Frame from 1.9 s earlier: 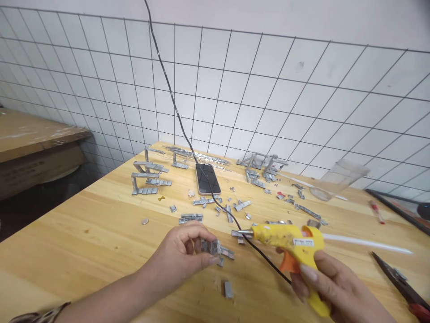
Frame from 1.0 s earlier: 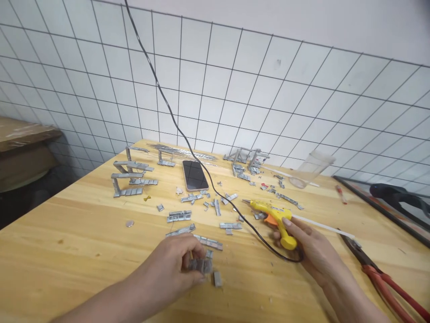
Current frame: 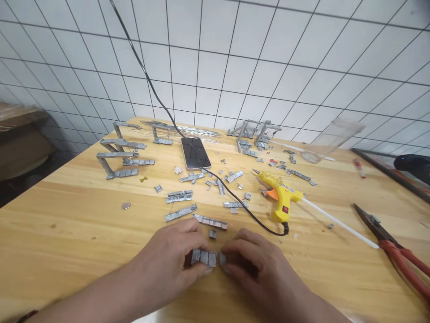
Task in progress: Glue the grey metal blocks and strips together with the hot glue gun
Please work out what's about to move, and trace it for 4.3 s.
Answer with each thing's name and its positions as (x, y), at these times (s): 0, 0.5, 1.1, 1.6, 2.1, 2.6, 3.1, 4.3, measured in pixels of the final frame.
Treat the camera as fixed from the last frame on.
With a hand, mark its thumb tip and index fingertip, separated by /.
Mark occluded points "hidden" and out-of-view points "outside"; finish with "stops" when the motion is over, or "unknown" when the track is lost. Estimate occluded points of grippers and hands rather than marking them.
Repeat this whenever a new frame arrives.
left hand: (203, 264)/(211, 262) (204, 261)/(210, 262) (204, 262)/(209, 266) (204, 259)/(206, 267) (198, 271)/(209, 258) (201, 260)/(215, 264) (208, 260)/(215, 264) (207, 268)/(218, 252)

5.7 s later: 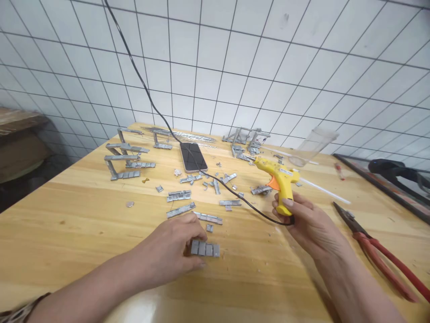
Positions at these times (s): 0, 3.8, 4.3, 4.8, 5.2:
yellow hot glue gun: (280, 179) hidden hidden (266, 242) (268, 240)

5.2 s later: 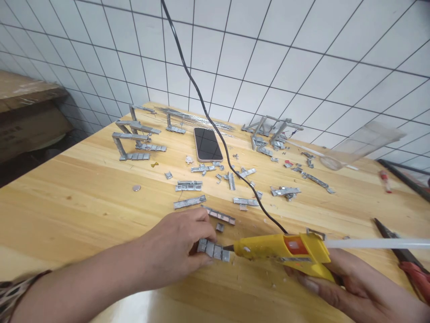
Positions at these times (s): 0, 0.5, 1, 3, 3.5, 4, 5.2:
yellow hot glue gun: (289, 251) (287, 254) (286, 251) (321, 196) (333, 194) (320, 196) (321, 190)
grey metal strip with blocks: (189, 186) (189, 186) (189, 186) (189, 186) (189, 186) (189, 186) (205, 192)
left hand: (207, 254)/(213, 252) (206, 253)/(216, 249) (205, 254)/(212, 254) (204, 197)/(196, 205) (188, 176)/(172, 194) (193, 186)/(173, 200) (215, 174)/(212, 177)
right hand: (300, 277)/(277, 246) (300, 280)/(279, 250) (297, 279)/(279, 251) (308, 204)/(307, 211) (313, 201)/(326, 222) (307, 203)/(325, 222) (305, 204)/(322, 220)

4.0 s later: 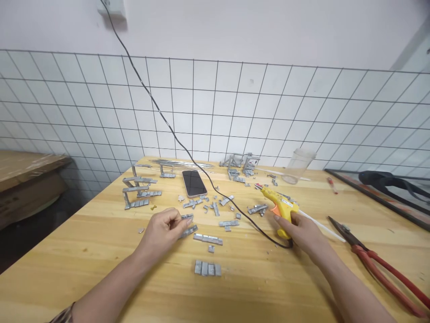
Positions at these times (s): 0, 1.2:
grey metal strip with blocks: (186, 218) (197, 222)
left hand: (188, 219)/(174, 232) (201, 206)/(200, 209)

